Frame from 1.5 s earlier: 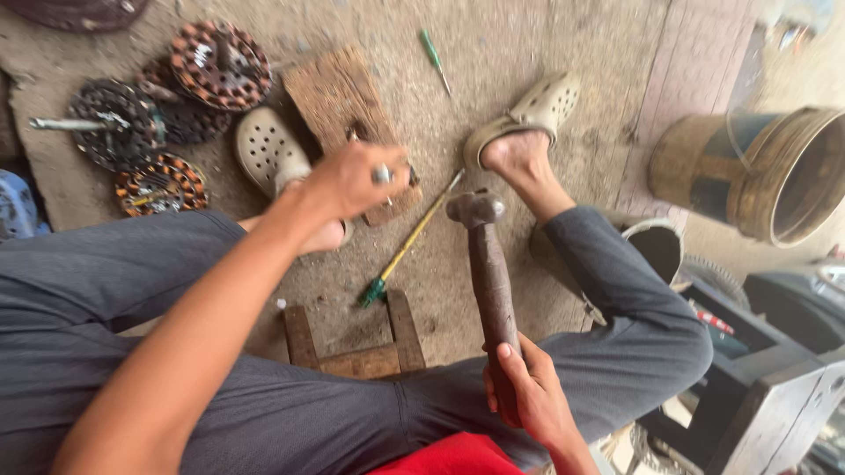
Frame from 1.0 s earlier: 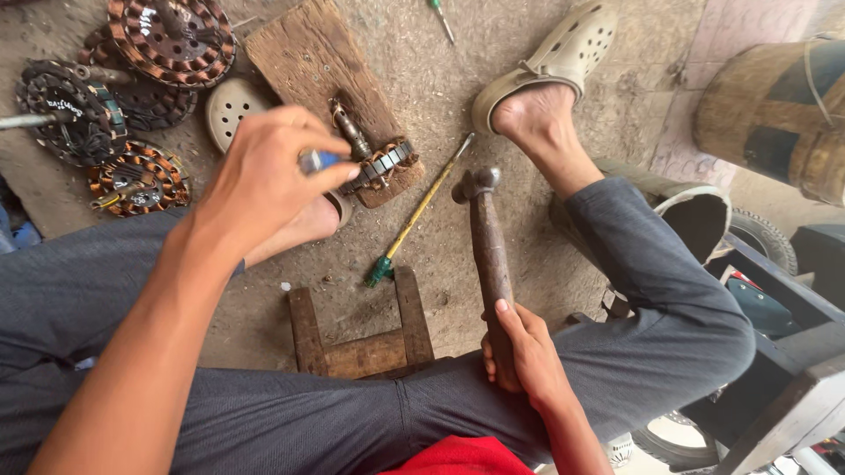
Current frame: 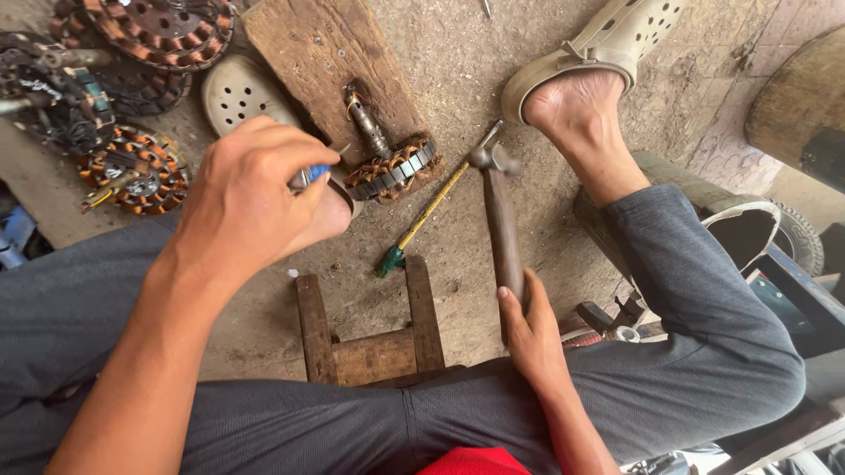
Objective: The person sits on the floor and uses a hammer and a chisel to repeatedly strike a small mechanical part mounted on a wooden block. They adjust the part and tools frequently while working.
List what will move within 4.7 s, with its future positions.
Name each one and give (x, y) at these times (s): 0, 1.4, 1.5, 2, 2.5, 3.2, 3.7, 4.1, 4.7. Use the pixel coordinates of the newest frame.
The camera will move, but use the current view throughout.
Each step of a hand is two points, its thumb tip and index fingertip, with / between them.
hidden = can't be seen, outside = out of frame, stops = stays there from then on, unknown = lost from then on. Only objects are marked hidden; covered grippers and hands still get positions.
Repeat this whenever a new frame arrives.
ball-peen hammer with wooden handle: (503, 237) (427, 168) stops
chisel with blue grip: (317, 172) (498, 304) (495, 306) (505, 280) (421, 188) (411, 189) (407, 195) (481, 243) (505, 270)
copper-wound stator with shaft: (392, 172) (383, 133) (384, 137) (383, 137) (384, 135) (401, 140) (408, 128) (407, 127) (399, 122)
left hand: (324, 177)/(329, 155) (371, 168)/(364, 129) (372, 167)/(364, 125) (367, 167)/(364, 133) (374, 167)/(368, 129) (389, 167)/(391, 132) (384, 146)/(376, 131) (387, 143)/(384, 122) (380, 125)/(379, 112)
right hand: (502, 293)/(515, 273) (491, 317)/(491, 314) (491, 317)/(491, 313) (467, 279)/(469, 279) (432, 199)/(433, 174) (414, 197)/(409, 194) (414, 204)/(408, 211) (488, 251)/(487, 258) (513, 282)/(513, 289)

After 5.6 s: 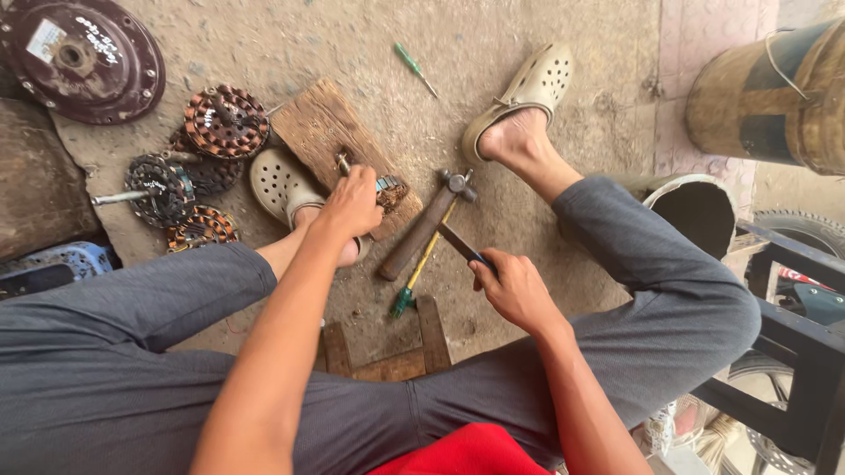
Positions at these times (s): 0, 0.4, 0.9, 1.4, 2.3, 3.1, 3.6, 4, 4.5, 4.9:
chisel with blue grip: (471, 253) (457, 250) (398, 221) (391, 221) (386, 195) (397, 207) (389, 201) (385, 189) (382, 193) (376, 160)
left hand: (372, 206)/(368, 174) (330, 189)/(322, 175) (344, 207)/(339, 186) (352, 209)/(348, 183) (367, 196)/(373, 169) (361, 197)/(362, 172) (363, 197)/(361, 172) (388, 198)/(386, 199) (375, 183)/(380, 180) (382, 188)/(376, 173)
right hand: (474, 262)/(480, 274) (457, 265)/(454, 254) (401, 233)/(399, 212) (395, 226)/(402, 192) (389, 170)/(382, 193) (403, 196)/(401, 207) (390, 180)/(389, 205) (389, 158)/(383, 177) (357, 145)/(374, 182) (367, 182)/(349, 165)

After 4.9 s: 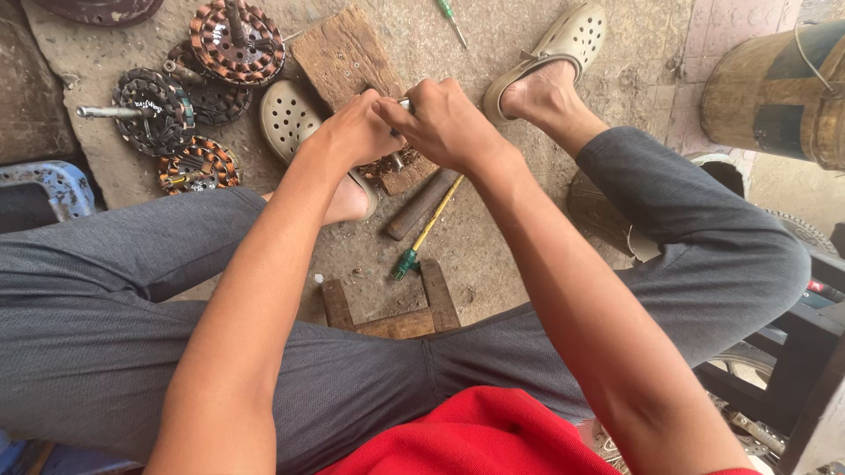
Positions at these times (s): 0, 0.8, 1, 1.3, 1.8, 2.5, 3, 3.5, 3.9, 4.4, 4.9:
ball-peen hammer with wooden handle: (426, 197) (426, 197) (426, 197) (432, 191) (480, 187) (479, 175) (492, 164) (505, 195) (481, 199) (498, 198) (537, 225)
chisel with blue grip: (403, 107) (399, 126) (380, 135) (395, 136) (391, 144) (396, 148) (399, 151) (404, 141) (406, 155) (407, 172) (411, 156)
left hand: (401, 142)/(394, 127) (397, 139)/(394, 137) (393, 143)/(374, 146) (401, 143)/(407, 127) (401, 150)/(390, 145) (403, 146)/(381, 137) (405, 156)/(392, 153) (400, 164)/(387, 156) (403, 162)/(394, 154) (407, 170)/(396, 154) (407, 171)/(395, 163)
right hand: (397, 125)/(380, 102) (391, 130)/(408, 138) (445, 130)/(438, 149) (416, 194)/(419, 213) (482, 161)/(464, 184) (510, 245)/(529, 216) (519, 240)/(536, 214) (517, 269)/(535, 238) (520, 261)/(539, 226) (520, 255)/(534, 219) (520, 271)/(539, 241)

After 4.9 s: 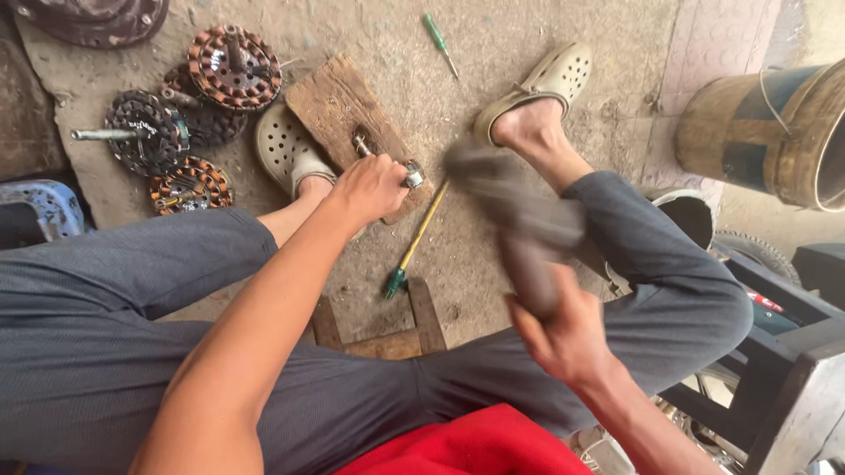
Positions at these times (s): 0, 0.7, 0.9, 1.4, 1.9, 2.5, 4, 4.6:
ball-peen hammer with wooden handle: (526, 257) (568, 273) (641, 328) (626, 337) (628, 328) (578, 228) (557, 275) (543, 221)
chisel with blue grip: (411, 178) (398, 166) (383, 146) (393, 150) (400, 146) (403, 150) (386, 152) (406, 172)
left hand: (406, 192)/(395, 184) (403, 174)/(385, 174) (398, 163)/(379, 171) (406, 167)/(375, 166) (409, 163)/(379, 167) (406, 166)/(380, 174) (402, 168)/(406, 151) (406, 184)/(398, 172)
right hand: (508, 300)/(527, 272) (555, 325)/(555, 323) (613, 371)/(604, 352) (604, 376)/(590, 359) (605, 367)/(592, 350) (573, 304)/(582, 268) (538, 310)/(531, 316) (503, 298)/(521, 272)

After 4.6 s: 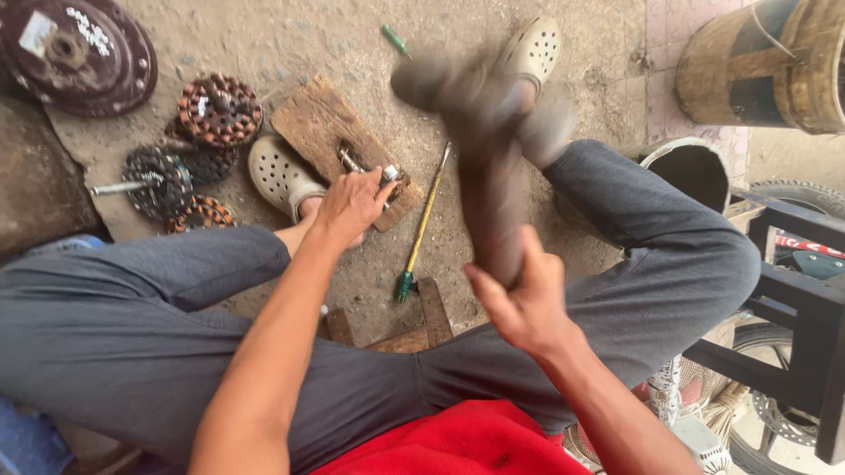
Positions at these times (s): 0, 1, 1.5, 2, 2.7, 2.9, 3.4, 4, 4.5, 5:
ball-peen hammer with wooden handle: (491, 191) (511, 247) (485, 232) (436, 212) (437, 216) (442, 218) (448, 222) (517, 184) (483, 190) (438, 215)
chisel with blue grip: (388, 177) (355, 158) (370, 169) hidden hidden hidden (382, 184) (381, 174) (385, 200) (387, 197)
left hand: (389, 187)/(382, 178) (376, 183)/(375, 171) (378, 182)/(382, 166) (378, 182)/(371, 183) (398, 185)/(381, 188) (397, 183)/(371, 189) (383, 194)/(381, 188) (389, 191)/(378, 190) (394, 190)/(381, 183) (392, 198)/(366, 195)
right hand: (469, 272)/(487, 246) (503, 292)/(507, 297) (485, 285)/(491, 276) (454, 267)/(469, 236) (452, 271)/(466, 247) (455, 272)/(469, 248) (469, 275)/(486, 245) (495, 261)/(516, 242) (487, 259)/(504, 244) (476, 272)/(492, 246)

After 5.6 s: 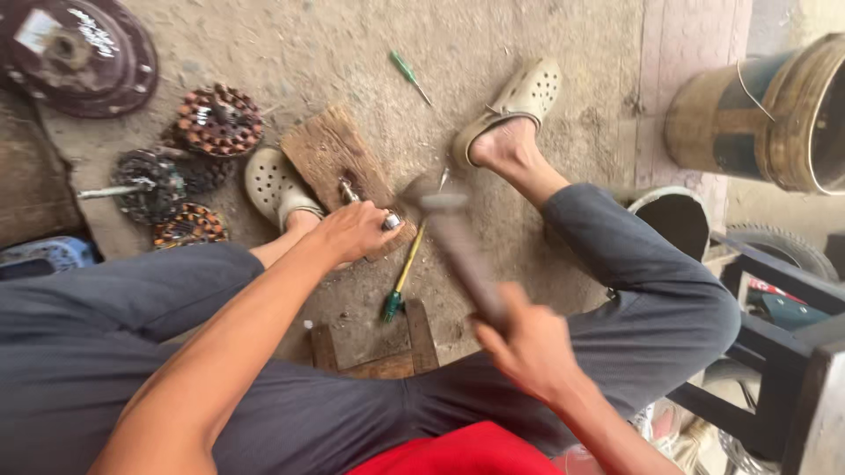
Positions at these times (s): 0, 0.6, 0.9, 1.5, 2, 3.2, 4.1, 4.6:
ball-peen hammer with wooden handle: (465, 261) (508, 252) (466, 267) (622, 336) (654, 356) (659, 338) (486, 243) (461, 275)
chisel with blue grip: (391, 222) (391, 212) (386, 221) (379, 215) (361, 204) (391, 219) (391, 221) (388, 245)
left hand: (385, 235)/(386, 223) (401, 243)/(386, 229) (386, 245)/(390, 229) (393, 223)/(366, 228) (383, 208)/(354, 226) (404, 218)/(387, 232) (395, 226)/(386, 202) (399, 217)/(395, 202)
right hand: (485, 316)/(498, 297) (481, 325)/(504, 313) (470, 326)/(493, 311) (599, 393)/(606, 386) (626, 408)/(623, 392) (630, 391)/(623, 378) (481, 307)/(498, 296) (481, 325)/(498, 303)

